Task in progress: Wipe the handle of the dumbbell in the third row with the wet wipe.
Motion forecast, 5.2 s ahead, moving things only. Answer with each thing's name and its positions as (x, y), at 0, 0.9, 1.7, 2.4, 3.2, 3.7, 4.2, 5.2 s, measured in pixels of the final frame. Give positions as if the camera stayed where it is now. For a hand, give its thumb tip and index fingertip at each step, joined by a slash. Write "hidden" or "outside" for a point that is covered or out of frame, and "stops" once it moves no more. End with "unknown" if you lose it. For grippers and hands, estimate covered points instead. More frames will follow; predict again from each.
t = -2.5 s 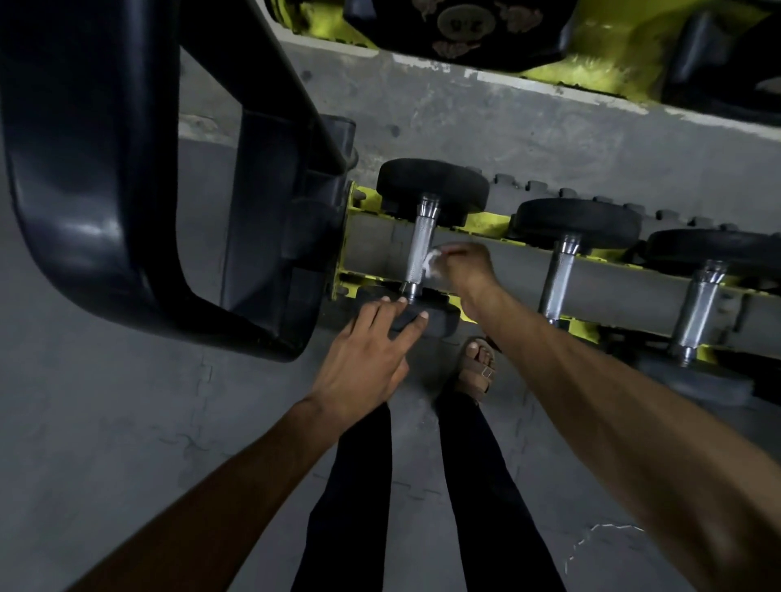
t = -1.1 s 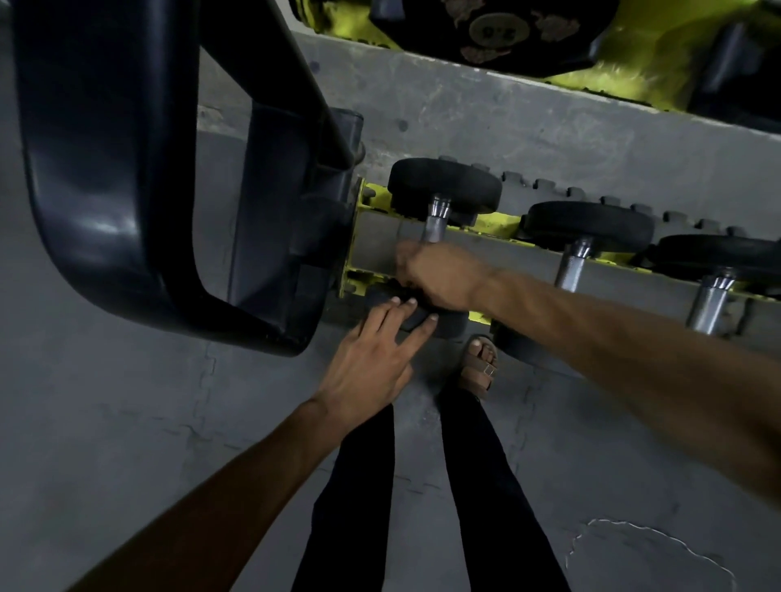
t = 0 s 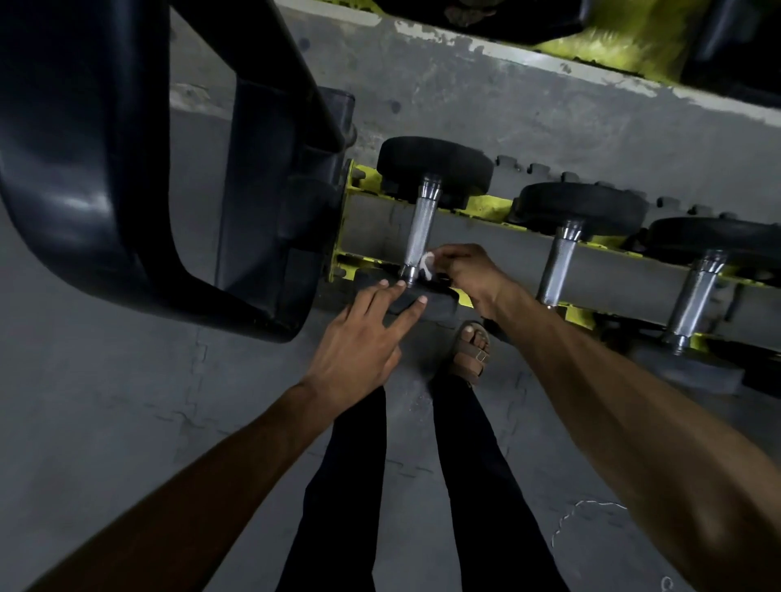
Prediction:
white wet wipe: (427, 262) (415, 209) (410, 249) (434, 236) (434, 207) (422, 223) (410, 238) (426, 264)
right hand: (429, 264)/(423, 264) (439, 220)/(421, 204) (424, 240)/(417, 237) (430, 236)/(429, 227) (440, 211)/(442, 205) unknown

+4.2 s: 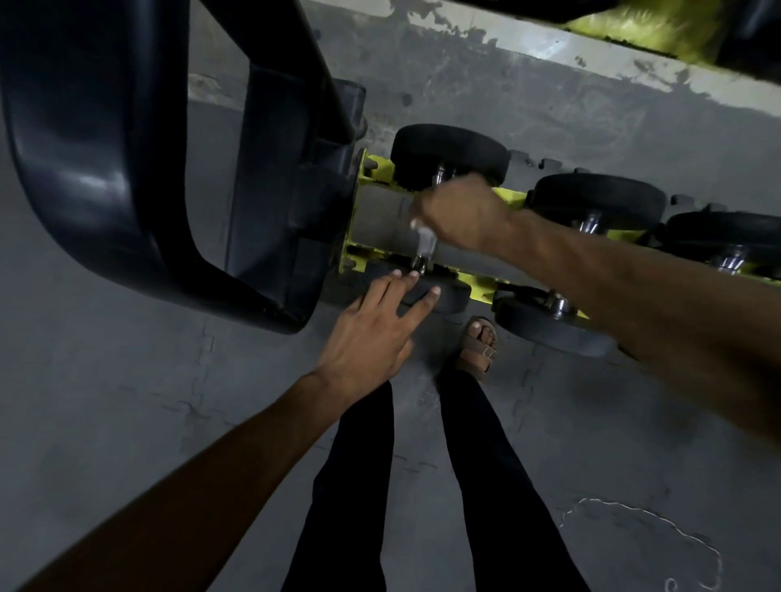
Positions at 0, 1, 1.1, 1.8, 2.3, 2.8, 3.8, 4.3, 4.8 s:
white wet wipe: (422, 229) (438, 256) (408, 257) hidden hidden (433, 200) (449, 199) (413, 247) (417, 228)
right hand: (439, 206)/(431, 209) (446, 266)/(435, 262) (442, 265)/(430, 264) unknown

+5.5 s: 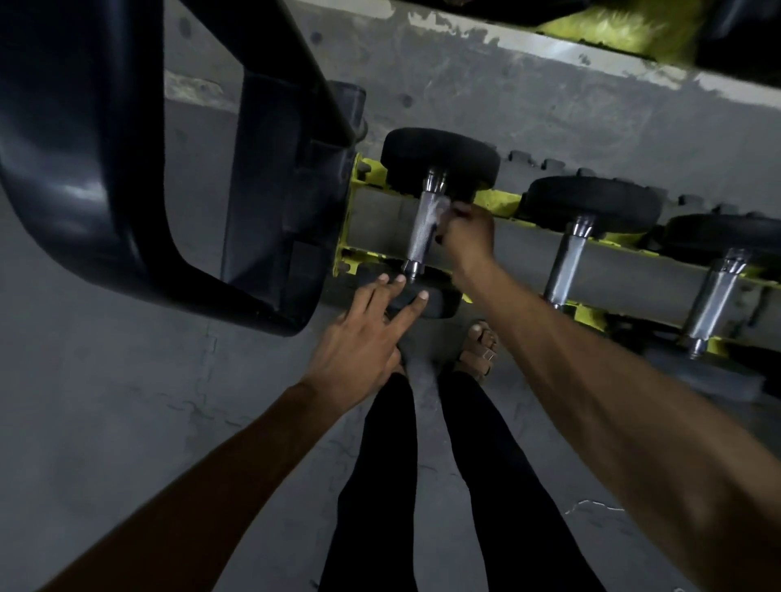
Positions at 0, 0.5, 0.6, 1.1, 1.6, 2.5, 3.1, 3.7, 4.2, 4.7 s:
white wet wipe: (439, 212) (428, 227) (415, 246) (478, 259) (512, 278) (564, 305) hidden hidden (567, 289) (554, 231)
left hand: (397, 349)/(415, 291) (392, 351)/(416, 291) (391, 352)/(414, 292) (430, 329)/(441, 301) (536, 391)/(577, 334) (541, 397)/(577, 335) (545, 402)/(575, 335) stops
right hand: (437, 210)/(432, 213) (445, 230)/(445, 228) (437, 253)/(430, 259) (488, 259)/(480, 260) (560, 314)/(553, 307) (560, 311)/(558, 311) (542, 302)/(535, 302) (576, 308)/(552, 303) (585, 291)/(575, 280) (572, 254)/(555, 237)

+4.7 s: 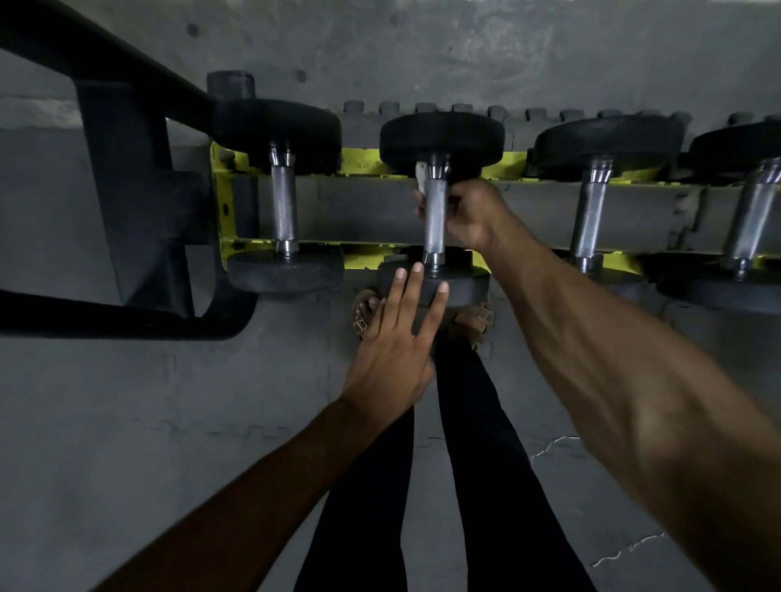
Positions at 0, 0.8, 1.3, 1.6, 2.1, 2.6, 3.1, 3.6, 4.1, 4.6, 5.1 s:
white wet wipe: (422, 177) (422, 220) (429, 220) (423, 239) (426, 239) (429, 240) (420, 247) (424, 174) (453, 181) (452, 178) (420, 174)
right hand: (445, 197)/(426, 183) (445, 217)/(426, 205) (463, 219)/(429, 212) (442, 221)/(439, 214) (430, 253)/(424, 258) (443, 231)/(442, 228) (439, 250)/(433, 253) (447, 200)/(436, 189) (449, 186)/(445, 182) (452, 175)/(434, 180) (456, 174)/(422, 174)

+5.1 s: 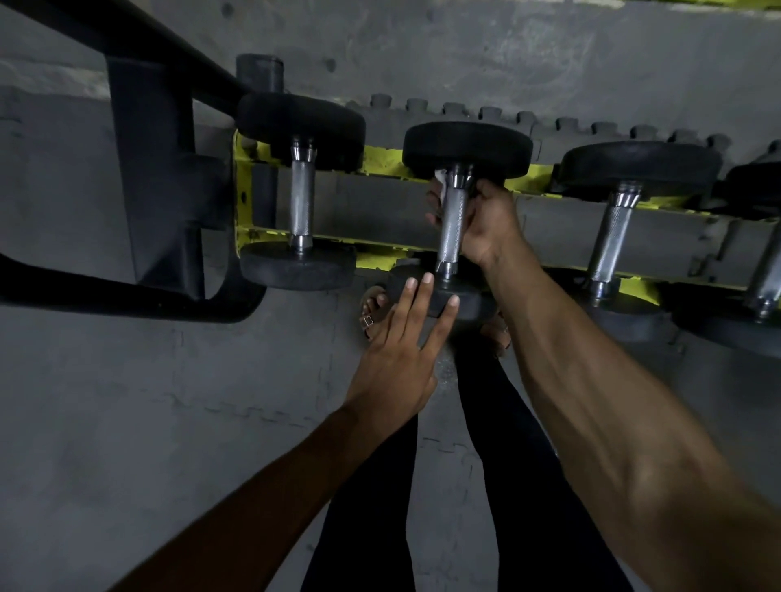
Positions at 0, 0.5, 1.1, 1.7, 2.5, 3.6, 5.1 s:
white wet wipe: (441, 182) (462, 195) (451, 233) (440, 269) (467, 241) (441, 181) (436, 212)
right hand: (477, 185)/(443, 182) (472, 204)/(469, 189) (439, 235)/(438, 223) (455, 270)/(448, 266) (465, 245)/(455, 251) (471, 182)/(447, 179) (463, 208)/(452, 207)

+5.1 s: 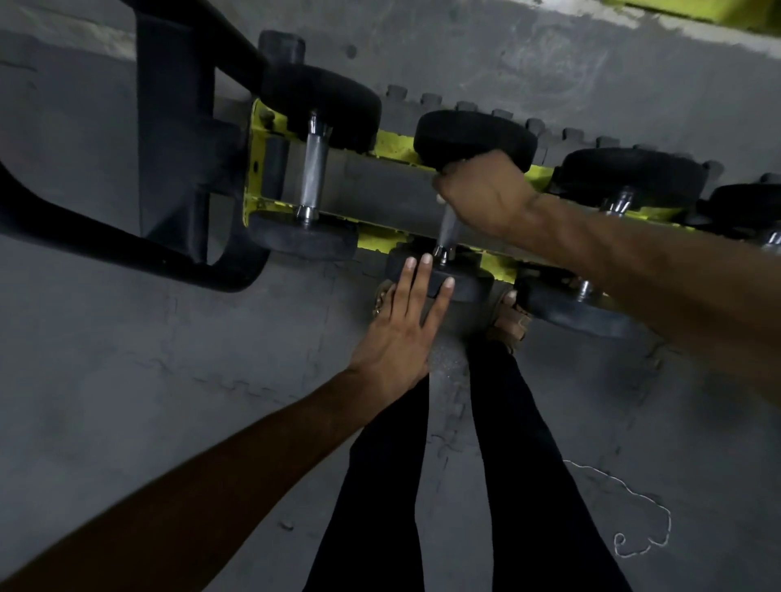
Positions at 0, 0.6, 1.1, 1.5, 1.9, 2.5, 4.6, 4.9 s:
white wet wipe: (441, 198) (460, 246) (450, 170) (466, 189) (432, 240) hidden hidden hidden
right hand: (466, 196)/(456, 194) (460, 253)/(461, 243) (481, 174)/(458, 167) (470, 194)/(472, 182) (440, 232)/(444, 224) (443, 242)/(440, 239) unknown

